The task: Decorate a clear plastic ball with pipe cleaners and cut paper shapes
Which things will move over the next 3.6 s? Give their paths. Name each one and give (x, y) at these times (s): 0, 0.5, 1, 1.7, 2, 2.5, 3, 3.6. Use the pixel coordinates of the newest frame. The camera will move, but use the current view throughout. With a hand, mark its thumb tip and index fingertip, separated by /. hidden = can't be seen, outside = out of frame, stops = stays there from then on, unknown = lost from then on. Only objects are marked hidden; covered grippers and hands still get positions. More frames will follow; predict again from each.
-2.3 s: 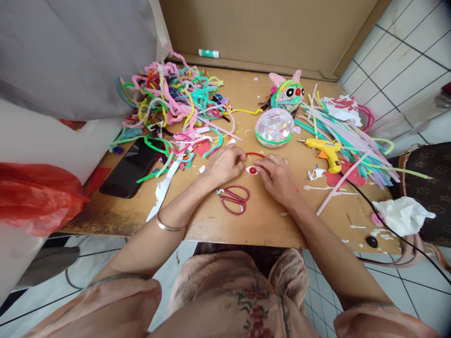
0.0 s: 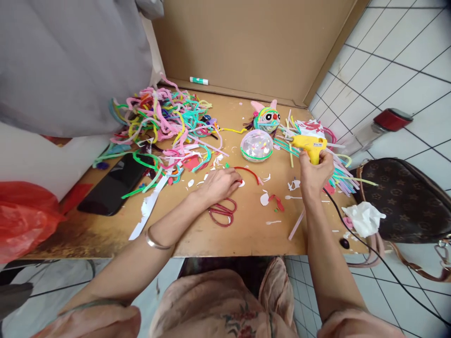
yellow hot glue gun: (310, 146) (280, 162) (263, 168) (261, 169) (262, 169) (261, 169) (294, 160) (299, 164)
left hand: (238, 183)/(240, 184) (236, 175)/(236, 179) (234, 173)/(235, 178) (234, 175)/(236, 179) stops
right hand: (304, 153)/(310, 153) (278, 171)/(284, 167) (265, 176)/(269, 173) (264, 176)/(268, 172) (266, 176)/(268, 173) (266, 176)/(269, 175) (288, 167)/(296, 171) (295, 164)/(304, 167)

